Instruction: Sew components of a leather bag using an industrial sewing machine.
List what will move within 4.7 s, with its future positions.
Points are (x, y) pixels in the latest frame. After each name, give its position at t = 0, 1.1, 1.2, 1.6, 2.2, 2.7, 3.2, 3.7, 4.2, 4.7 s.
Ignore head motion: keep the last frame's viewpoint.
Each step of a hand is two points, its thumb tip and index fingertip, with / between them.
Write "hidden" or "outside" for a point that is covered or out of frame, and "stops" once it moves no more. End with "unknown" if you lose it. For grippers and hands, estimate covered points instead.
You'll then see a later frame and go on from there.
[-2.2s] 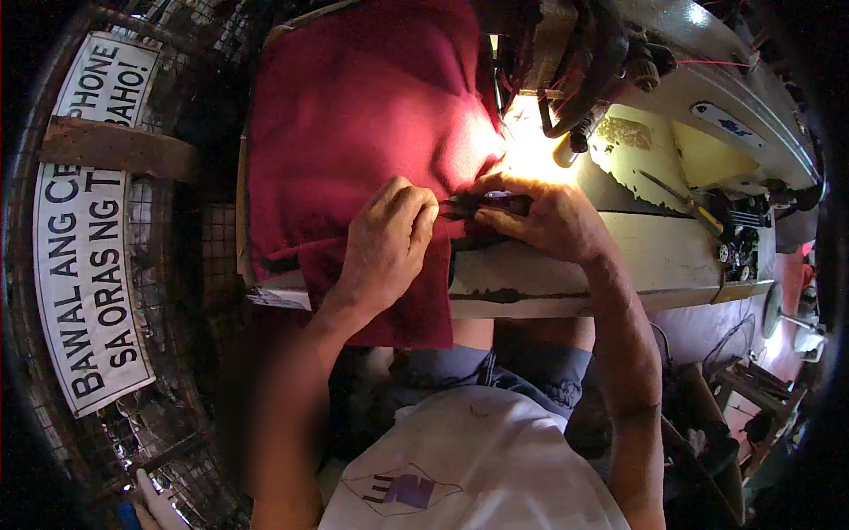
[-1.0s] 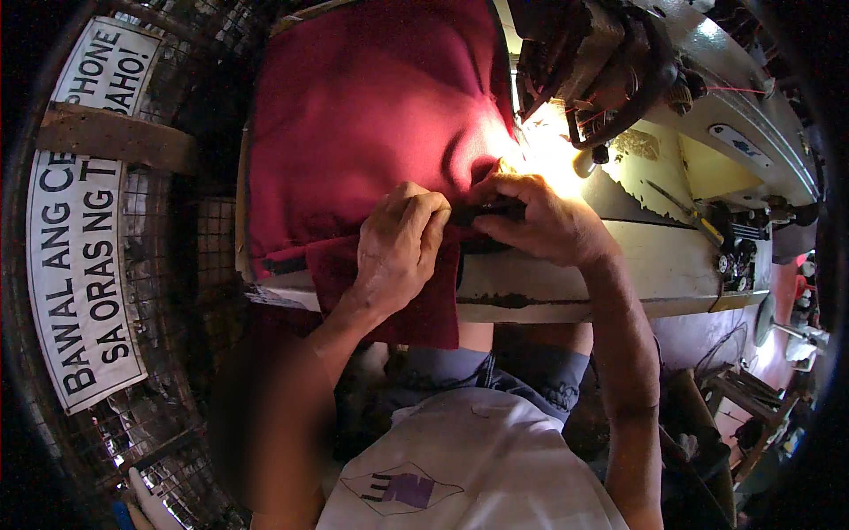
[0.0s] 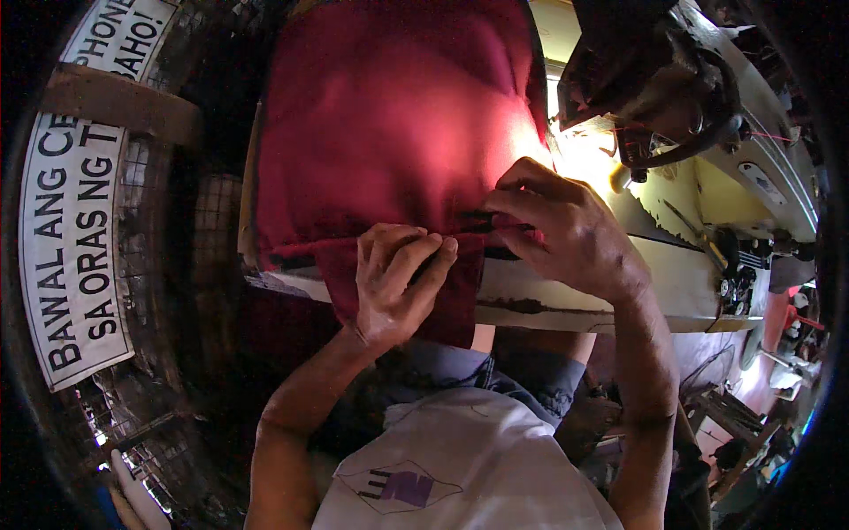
maroon bag panel with pocket flap: (402, 139) (406, 141) (406, 141) (406, 141) (406, 141) (406, 141) (406, 141) (406, 141) (387, 138) (380, 146)
dark thread snips: (499, 219) (533, 314) (535, 321) (522, 218) (540, 231) (533, 256) (540, 249) (412, 222) (370, 213) (369, 222)
left hand: (446, 256)/(456, 248) (441, 231)/(455, 198) (453, 225)/(468, 197) (455, 209)/(446, 205) (351, 153)/(342, 133) (199, 171)/(180, 168) (304, 243)/(304, 223) (319, 236)/(317, 228) (322, 237)/(319, 227) (307, 233)/(305, 224)
right hand: (506, 238)/(493, 204) (531, 325)/(532, 291) (531, 333)/(532, 300) (512, 239)/(513, 210) (519, 263)/(523, 217) (539, 266)/(532, 221) (539, 260)/(542, 215) (414, 242)/(405, 200) (372, 225)/(352, 210) (373, 217)/(362, 205)

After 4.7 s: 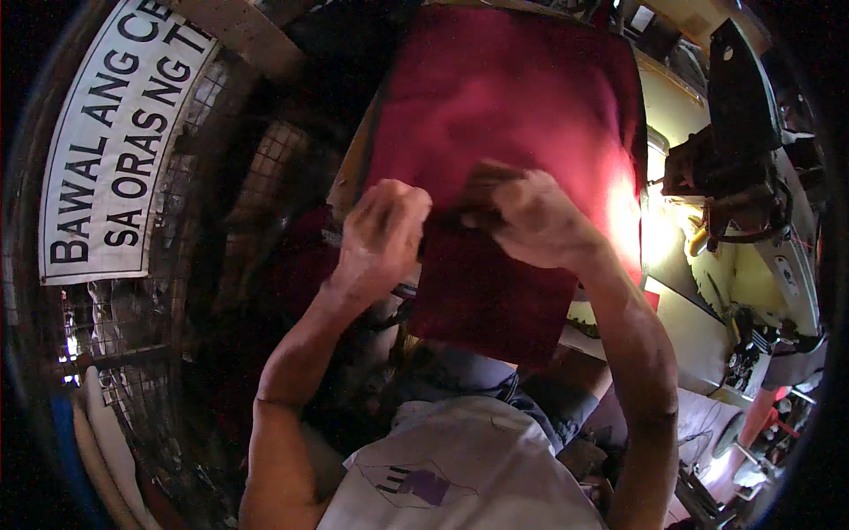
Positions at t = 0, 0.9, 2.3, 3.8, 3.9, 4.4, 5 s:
maroon bag panel with pocket flap: (507, 152) (515, 148) (498, 140) (166, 276) (156, 296) (222, 271) (268, 398)
dark thread snips: (475, 216) (643, 313) (690, 314) (713, 301) (710, 295) (721, 300) (732, 281)
left hand: (418, 207)/(422, 198) (489, 255)/(503, 192) (482, 265)/(501, 234) (46, 251)/(42, 228) (53, 272)/(49, 253) (100, 275)/(105, 256) (210, 424)/(217, 428)
right hand: (481, 213)/(472, 199) (628, 305)/(632, 285) (685, 307)/(701, 295) (710, 288)/(719, 279) (704, 282)/(713, 273) (712, 282)/(720, 274) (724, 275)/(732, 267)

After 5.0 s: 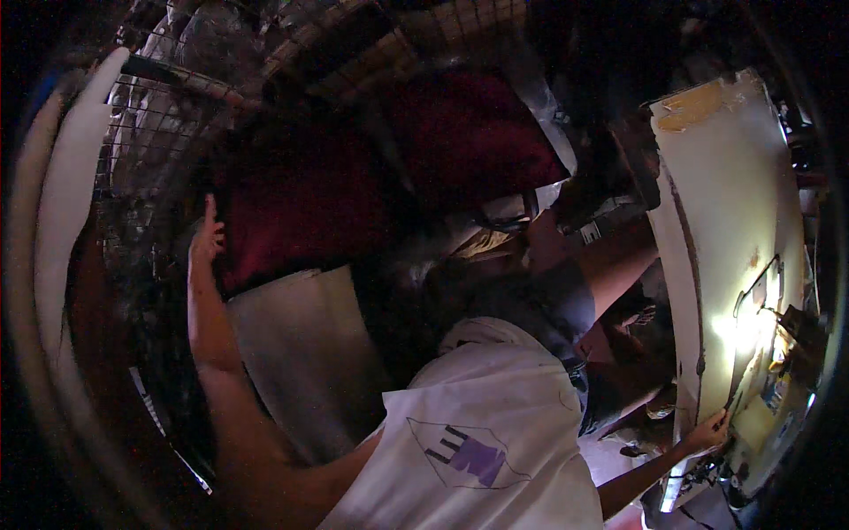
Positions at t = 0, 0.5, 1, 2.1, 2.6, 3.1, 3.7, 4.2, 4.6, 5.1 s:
maroon bag panel with pocket flap: (302, 205) (307, 208) (302, 209) (315, 61) (468, 111) (472, 130) stops
dark thread snips: (723, 420) (717, 425) (720, 427) (715, 424) (714, 427) (712, 440) (712, 441) (707, 437) (702, 433) (712, 438)
maroon bag panel with zipper and striped handle: hidden hidden hidden (299, 212) (299, 212) (299, 212) (299, 206) (327, 200) (349, 183) (301, 182)
left hand: (219, 196)/(220, 205) (239, 227)/(225, 219) (247, 230)/(236, 227) (258, 17)/outside (477, 189)/(491, 170) (494, 222)/(495, 203) (364, 237)/(358, 214) (302, 232)/(304, 208) (289, 203)/(289, 185) (216, 178)/(211, 164)
right hand: (724, 410)/(729, 411) (721, 417)/(725, 420) (726, 416)/(729, 419) (719, 413)/(724, 417) (719, 416)/(723, 418) (719, 421)/(723, 423) (715, 428)/(719, 431) (702, 434)/(710, 434) (705, 428)/(713, 430) (748, 314)/(751, 321)

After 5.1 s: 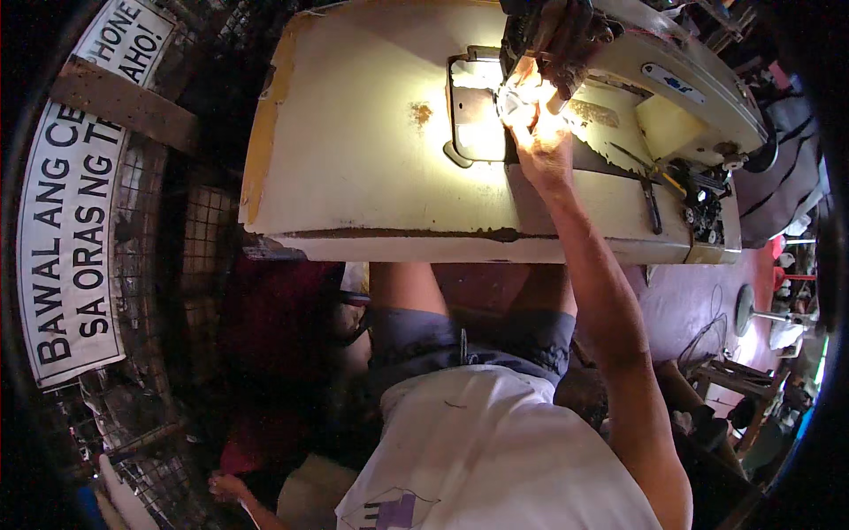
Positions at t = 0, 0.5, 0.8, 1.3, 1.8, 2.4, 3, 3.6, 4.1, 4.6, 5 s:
maroon bag panel with zipper and striped handle: (263, 437) (199, 311) (364, 129) (375, 133) (368, 168) (383, 181) (397, 187) (420, 192) (460, 232) stops
left hand: (220, 484)/(210, 480) (100, 255)/(88, 244) (424, 70)/(445, 39) (439, 105)/(428, 80) (408, 146)/(421, 131) (426, 160)/(432, 142) (441, 162)/(445, 140) (426, 148)/(435, 133) (400, 156)/(409, 138) (336, 144)/(329, 108) (334, 118)/(325, 86)
right hand: (506, 121)/(518, 115) (516, 137)/(504, 124) (527, 143)/(508, 126) (542, 142)/(545, 126) (475, 264)/(470, 240) (487, 269)/(487, 238) (506, 210)/(514, 179) (538, 202)/(545, 183) (503, 274)/(524, 237) (486, 239)/(500, 216) (469, 268)/(473, 243)

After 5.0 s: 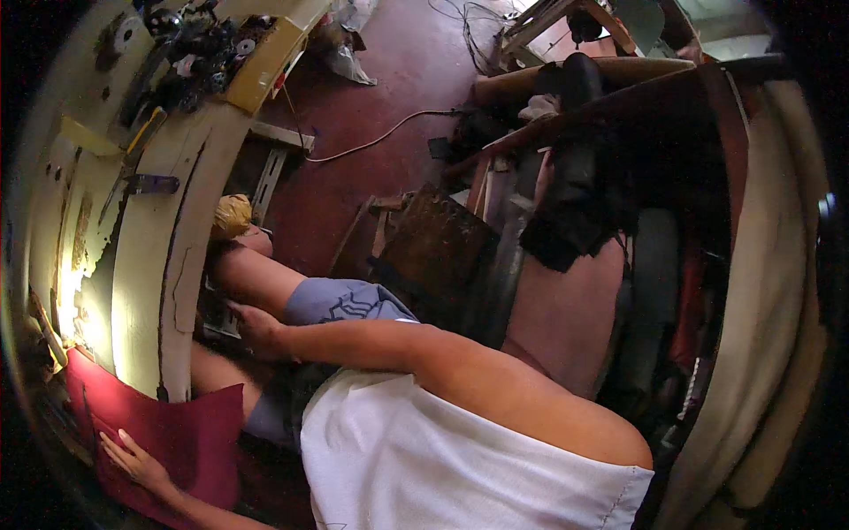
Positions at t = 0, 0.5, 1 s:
right hand: (245, 339)/(225, 326) (247, 343)/(246, 338) (314, 276)/(303, 270)

